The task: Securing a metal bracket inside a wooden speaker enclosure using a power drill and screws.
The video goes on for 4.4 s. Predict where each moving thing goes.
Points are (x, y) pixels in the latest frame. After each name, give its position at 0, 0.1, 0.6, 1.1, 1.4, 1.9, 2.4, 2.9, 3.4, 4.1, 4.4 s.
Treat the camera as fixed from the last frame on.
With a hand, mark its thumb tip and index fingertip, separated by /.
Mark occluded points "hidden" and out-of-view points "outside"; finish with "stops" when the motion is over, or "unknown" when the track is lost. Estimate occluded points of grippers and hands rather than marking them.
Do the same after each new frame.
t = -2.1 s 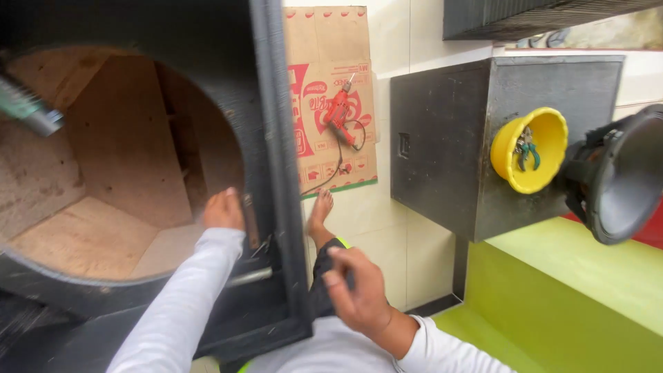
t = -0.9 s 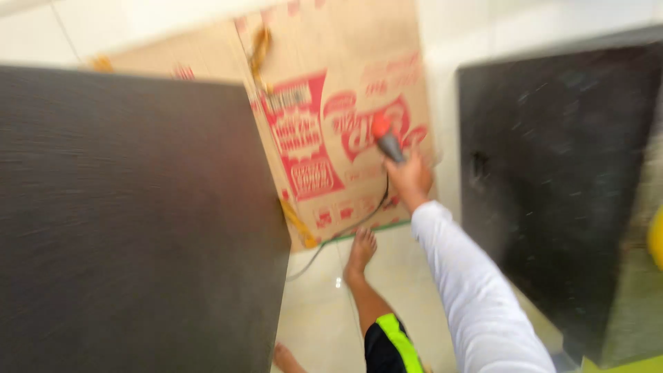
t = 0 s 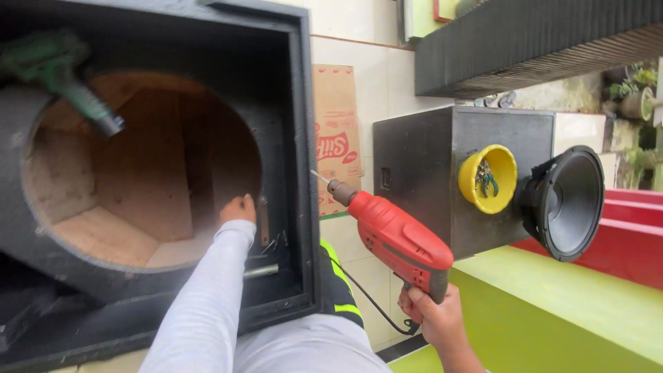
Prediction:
red corded power drill: (399, 238) (382, 253) (308, 223) (324, 217) (314, 227) (317, 240) (306, 252) (285, 237) (271, 218) (275, 208) (274, 206)
left hand: (245, 197)/(247, 206) (242, 196)/(245, 204) (207, 211)/(229, 216) (233, 204)/(278, 218) (235, 220)/(274, 229) (253, 234)/(284, 239) (230, 239)/(272, 242) (219, 214)/(248, 241) (214, 217)/(227, 212) (200, 199)/(210, 199) (204, 202)/(212, 199)
right hand: (413, 297)/(409, 291) (398, 309)/(399, 298) (323, 270)/(330, 257) (328, 263)/(338, 250) (312, 266)/(330, 241) (315, 276)/(330, 261) (302, 305)/(307, 281) (274, 288)/(284, 274) (254, 252)/(264, 253) (256, 236)/(266, 234) (255, 232)/(264, 232)

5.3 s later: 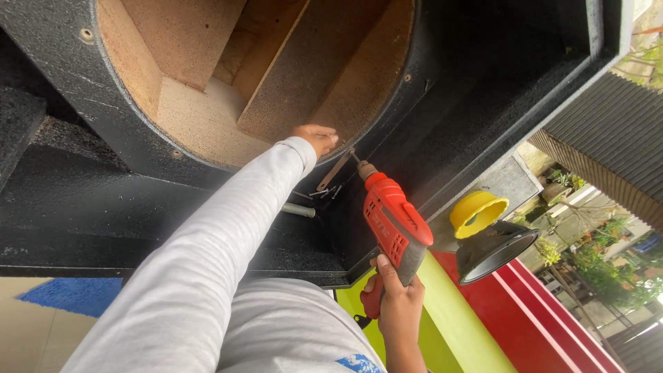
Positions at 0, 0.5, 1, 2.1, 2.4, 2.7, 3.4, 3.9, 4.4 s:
left hand: (334, 141)/(334, 131) (338, 142)/(338, 139) (337, 143)/(340, 139) (337, 130)/(339, 137) (340, 128)/(343, 137) (345, 132)/(346, 138) stops
right hand: (385, 260)/(381, 256) (381, 259)/(379, 248) (381, 257)/(380, 247) (378, 254)/(382, 244) (379, 253)/(381, 244) (378, 256)/(377, 250) (375, 257)/(369, 264) (377, 256)/(370, 264) (379, 256)/(380, 264)

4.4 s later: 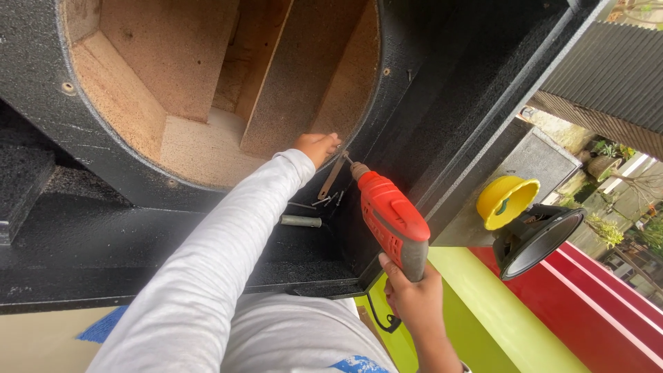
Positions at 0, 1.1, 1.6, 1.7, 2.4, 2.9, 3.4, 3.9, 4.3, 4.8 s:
red corded power drill: (393, 218) (388, 218) (391, 219) (392, 220) (385, 210) (386, 206) (389, 209) (386, 208) (384, 208) (377, 206)
left hand: (332, 137)/(338, 143) (336, 173)/(332, 153) (424, 251)/(415, 235) (422, 251)/(415, 237) (412, 232)/(402, 229) (409, 226)/(399, 225) (409, 230)/(398, 228) (410, 229)/(398, 226) (410, 230)/(397, 225) (397, 223)/(395, 218)
right hand: (385, 260)/(389, 268) (384, 261)/(390, 277) (390, 269)/(388, 272) (390, 269)/(391, 269) (388, 256)/(393, 259) (405, 263)/(410, 257) (400, 265)/(407, 262) (395, 263)/(403, 264) (391, 257)/(409, 252) (411, 240)/(419, 224)

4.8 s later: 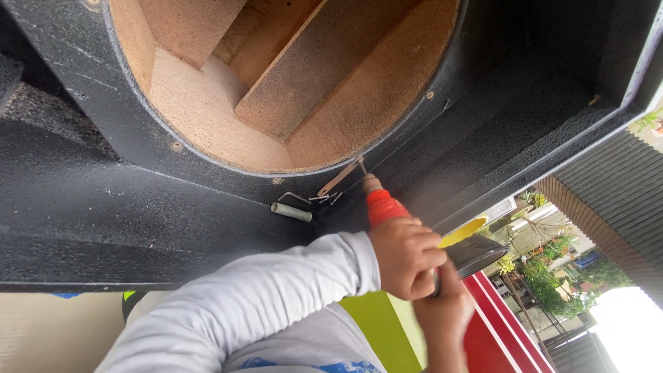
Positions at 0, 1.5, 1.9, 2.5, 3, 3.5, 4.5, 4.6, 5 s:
left hand: (434, 265)/(432, 259) (438, 276)/(419, 263) (440, 273)/(423, 259) (436, 274)/(419, 261) (438, 267)/(424, 257) (397, 183)/(398, 163) (435, 274)/(425, 257) (432, 277)/(421, 255) (337, 164)/(342, 155)
right hand: (421, 275)/(433, 261) (386, 278)/(387, 277) (386, 278)/(403, 279) (387, 287)/(382, 284) (396, 286)/(394, 281) (393, 277)/(388, 271) (395, 292)/(397, 288) (393, 290)/(396, 285) (384, 290)/(385, 284)

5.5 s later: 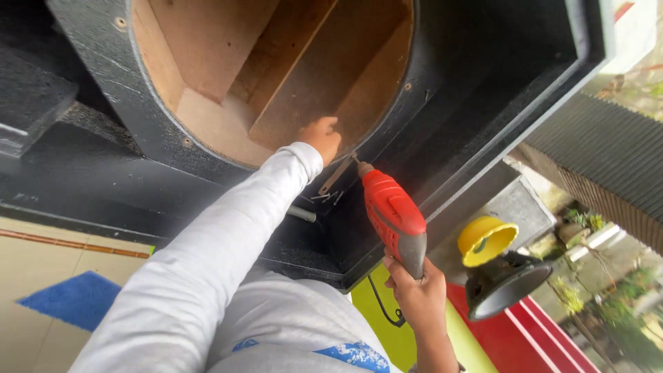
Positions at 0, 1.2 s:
red corded power drill: (394, 213) (386, 199)
left hand: (332, 138)/(335, 124) (200, 235)/(183, 224)
right hand: (392, 265)/(390, 258) (385, 201)/(380, 213)

